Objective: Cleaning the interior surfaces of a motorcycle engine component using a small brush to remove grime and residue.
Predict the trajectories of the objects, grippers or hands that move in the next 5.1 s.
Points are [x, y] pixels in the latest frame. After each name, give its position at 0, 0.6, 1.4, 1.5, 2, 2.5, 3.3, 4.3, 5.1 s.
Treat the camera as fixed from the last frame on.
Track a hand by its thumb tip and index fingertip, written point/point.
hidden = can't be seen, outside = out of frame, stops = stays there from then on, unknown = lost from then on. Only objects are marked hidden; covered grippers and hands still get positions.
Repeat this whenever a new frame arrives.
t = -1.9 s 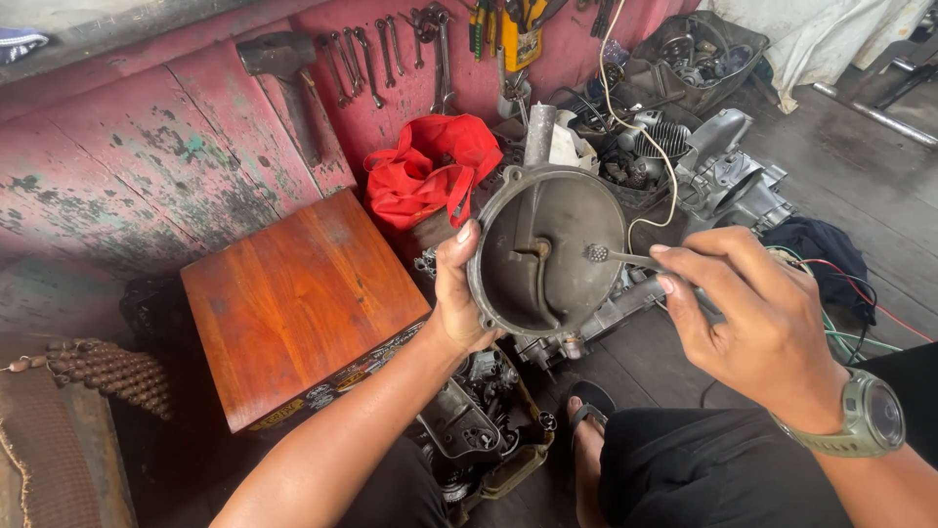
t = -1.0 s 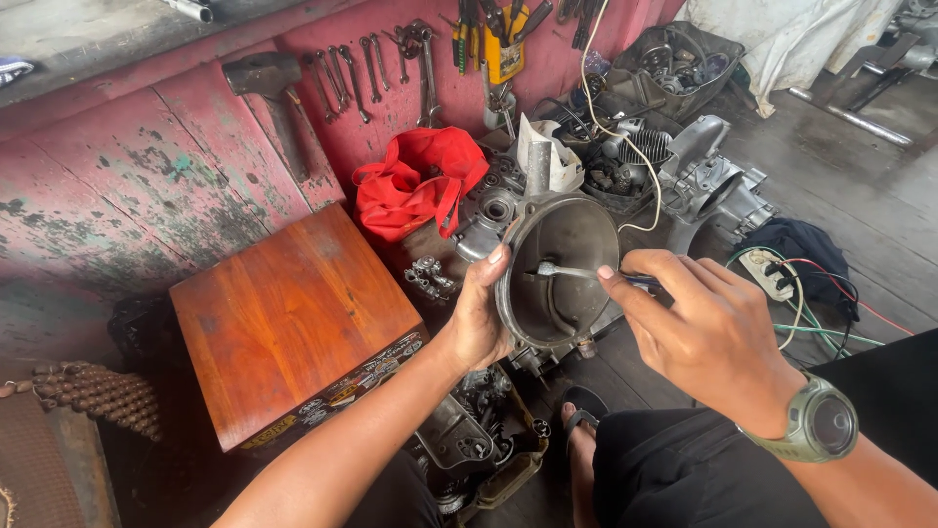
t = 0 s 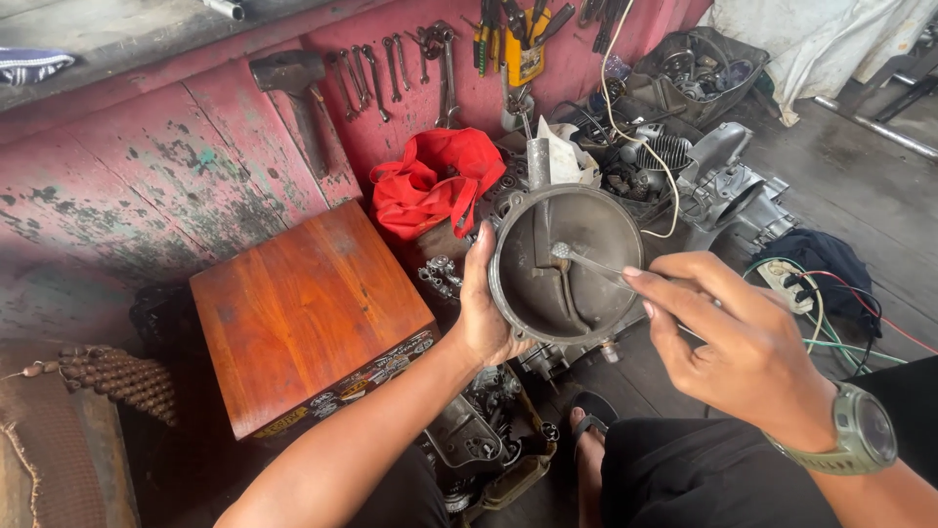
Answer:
round metal engine cover: [566, 264] [561, 257] [563, 259] [563, 258] [564, 258] [561, 255] [551, 253] [549, 256] [568, 284]
blue and white toothbrush: [652, 283] [643, 287] [627, 314] [641, 324] [633, 303] [653, 314] [677, 299] [660, 295] [704, 287]
left hand: [484, 226]/[568, 217] [485, 232]/[547, 213] [504, 275]/[556, 211] [508, 277]/[555, 217] [515, 293]/[561, 225] [512, 296]/[557, 216] [501, 274]/[550, 209] [465, 219]/[546, 204] [489, 225]/[547, 191]
right hand: [655, 294]/[635, 278] [646, 298]/[628, 293] [640, 318]/[616, 321] [661, 330]/[650, 341] [650, 314]/[637, 320] [674, 320]/[668, 338] [685, 304]/[681, 315] [661, 310]/[664, 283] [691, 289]/[696, 275]

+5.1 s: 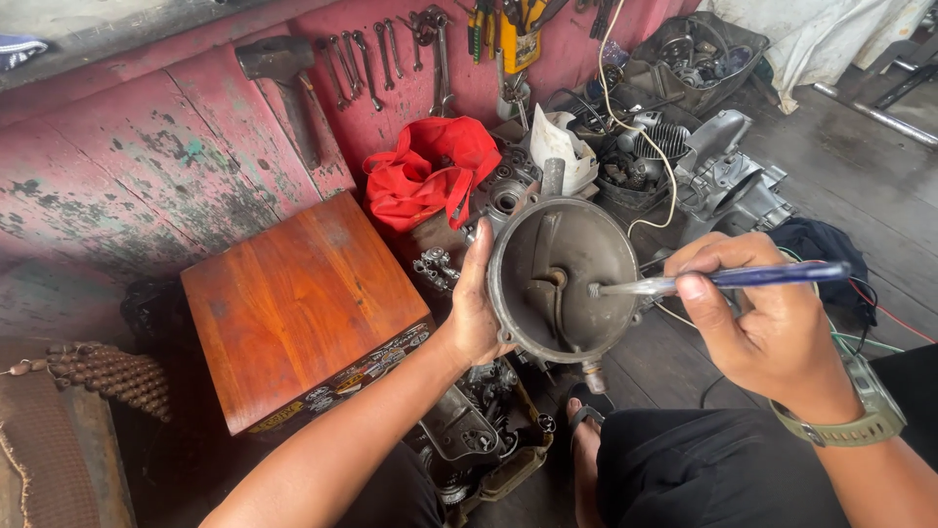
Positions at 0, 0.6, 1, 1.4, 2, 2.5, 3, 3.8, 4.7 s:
round metal engine cover: [564, 279] [556, 275] [544, 263] [549, 267] [543, 264] [551, 260] [549, 262] [551, 272] [575, 307]
blue and white toothbrush: [703, 282] [694, 298] [672, 329] [658, 350] [641, 356] [641, 378] [623, 375] [639, 381] [708, 300]
left hand: [483, 219]/[542, 183] [489, 251]/[546, 246] [477, 256]/[529, 232] [482, 270]/[530, 237] [473, 279]/[549, 227] [480, 257]/[532, 231] [477, 264]/[542, 221] [465, 215]/[547, 219] [492, 230]/[595, 243]
right hand: [690, 284]/[695, 269] [666, 296]/[681, 289] [645, 329]/[682, 330] [630, 344]/[662, 350] [615, 346]/[650, 359] [609, 371]/[646, 384] [594, 369]/[634, 378] [608, 378]/[621, 368] [676, 299]/[687, 277]

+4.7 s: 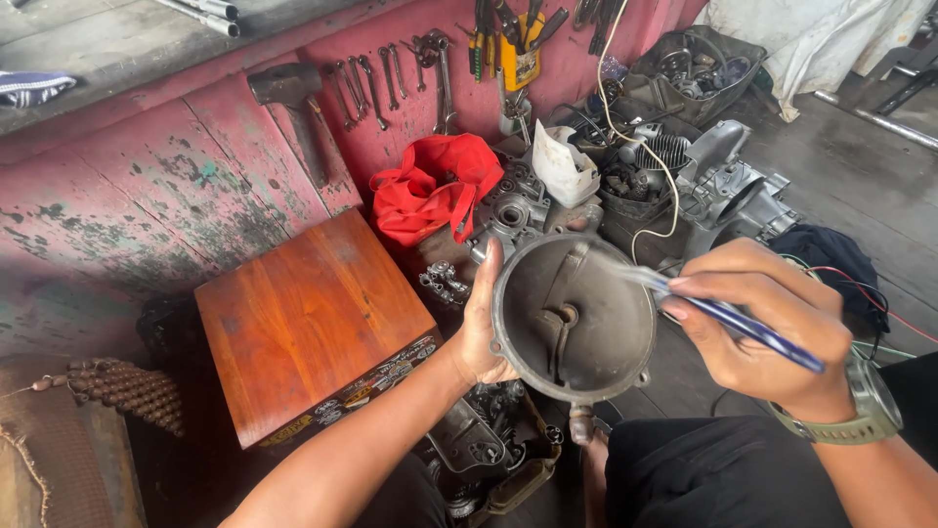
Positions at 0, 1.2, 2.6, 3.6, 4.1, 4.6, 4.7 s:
round metal engine cover: [575, 315] [559, 310] [567, 319] [586, 324] stops
blue and white toothbrush: [701, 305] [696, 308] [711, 313] [666, 327] [676, 330] stops
left hand: [491, 242]/[593, 253] [482, 239]/[574, 237] [489, 240]/[586, 245] [504, 246]/[612, 262] [508, 247]/[618, 272] [508, 248]/[620, 273] [507, 248]/[616, 265]
right hand: [669, 305]/[680, 283] [678, 299]/[681, 298] [687, 302]/[686, 301] [642, 322]/[651, 316] [653, 320]/[668, 317] [646, 322]/[659, 316] [655, 323]/[666, 318]

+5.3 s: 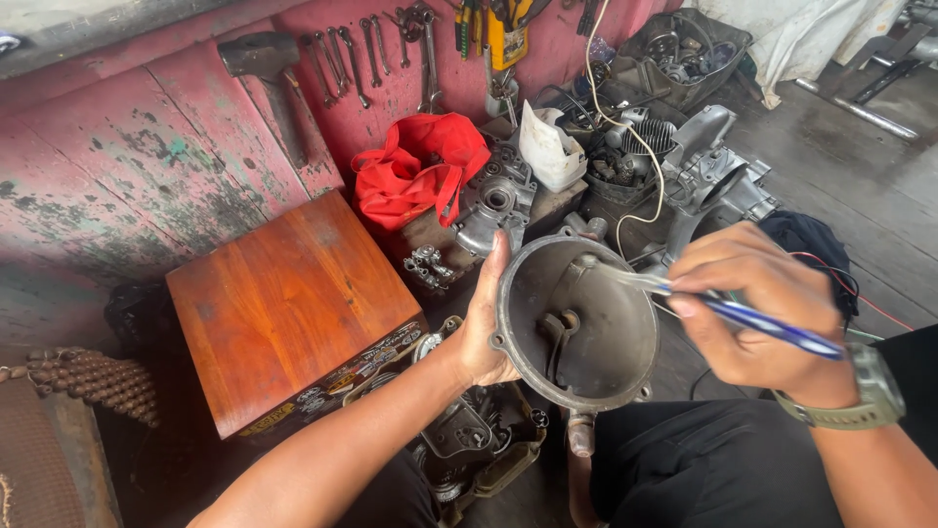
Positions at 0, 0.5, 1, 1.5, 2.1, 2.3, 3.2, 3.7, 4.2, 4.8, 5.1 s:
round metal engine cover: [577, 320] [572, 313] [568, 310] [565, 307] [560, 301] [558, 299] [559, 292] [557, 284] [552, 248] [553, 265] [549, 262]
blue and white toothbrush: [701, 299] [703, 298] [708, 299] [729, 293] [749, 308] [745, 310] [728, 314] [725, 311] [733, 294] [696, 298] [686, 298]
left hand: [497, 234]/[605, 259] [489, 230]/[595, 244] [484, 229]/[591, 244] [489, 235]/[582, 240] [486, 236]/[568, 239] [484, 238]/[556, 234] [477, 251]/[552, 243] [473, 243]/[551, 239] [459, 211]/[562, 193] [462, 222]/[559, 216] [448, 220]/[558, 211]
right hand: [676, 294]/[685, 291] [672, 293]/[683, 289] [680, 295]/[687, 290] [721, 292]/[726, 278] [728, 298]/[738, 291] [725, 298]/[733, 293] [708, 308]/[714, 300] [701, 309]/[709, 295] [700, 294]/[702, 274] [685, 296]/[660, 286] [662, 296]/[659, 285]

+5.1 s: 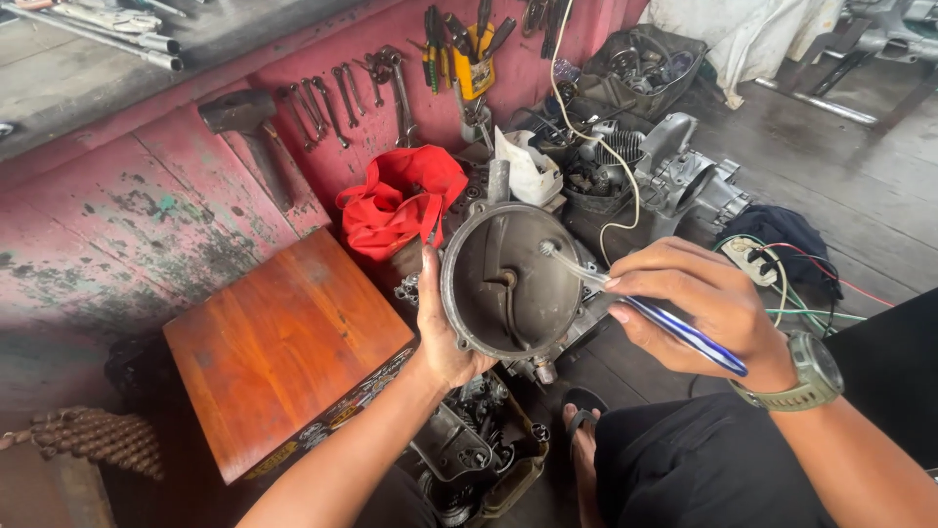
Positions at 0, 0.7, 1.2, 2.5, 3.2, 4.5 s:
blue and white toothbrush: [635, 302] [651, 333] [630, 338] [616, 367] [611, 379] [571, 393]
left hand: [417, 251]/[519, 231] [416, 283]/[475, 251] [421, 296]/[485, 256] [421, 302]/[486, 256] [422, 302]/[501, 252] [439, 313]/[521, 245]
right hand: [614, 302]/[610, 292] [611, 317]/[636, 322] [606, 337]/[620, 332] [584, 354]/[604, 355] [582, 354]/[613, 367] [545, 384]/[571, 386]

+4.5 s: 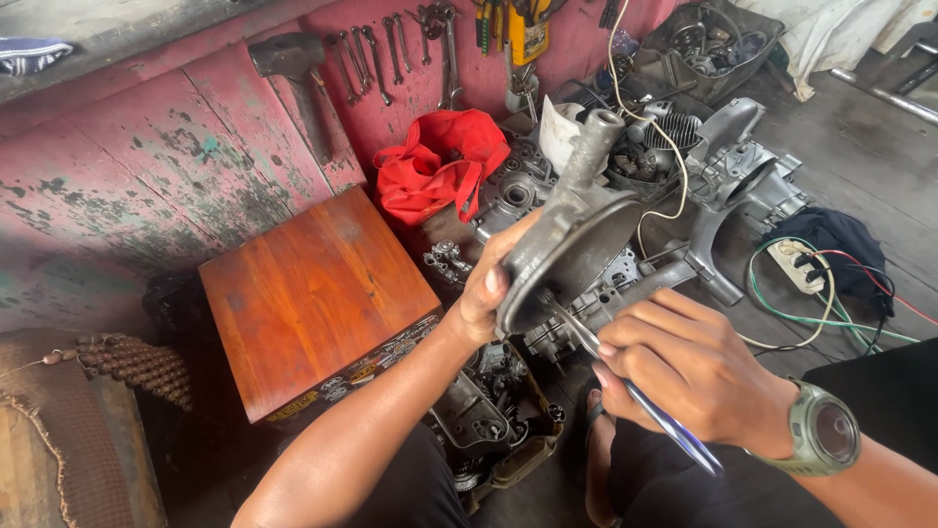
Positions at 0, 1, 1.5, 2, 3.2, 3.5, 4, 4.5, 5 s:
round metal engine cover: [566, 255] [559, 247] [563, 249] [570, 260] [594, 275] stops
blue and white toothbrush: [623, 377] [680, 391] [684, 378] [685, 372] [699, 328] [670, 350] [719, 316] [693, 323] [704, 325]
left hand: [495, 278]/[583, 218] [476, 248]/[535, 217] [471, 212]/[538, 188] [485, 210]/[556, 199] [516, 218]/[597, 226] [517, 221]/[594, 229] [519, 225]/[589, 225] [522, 226]/[591, 228] [512, 228]/[566, 231]
right hand: [595, 364]/[624, 370] [651, 374]/[684, 385] [650, 360]/[678, 363] [652, 354]/[675, 357] [653, 309]/[661, 295] [634, 344]/[640, 327] [693, 290]/[704, 288] [665, 306]/[672, 306] [673, 307]/[693, 313]

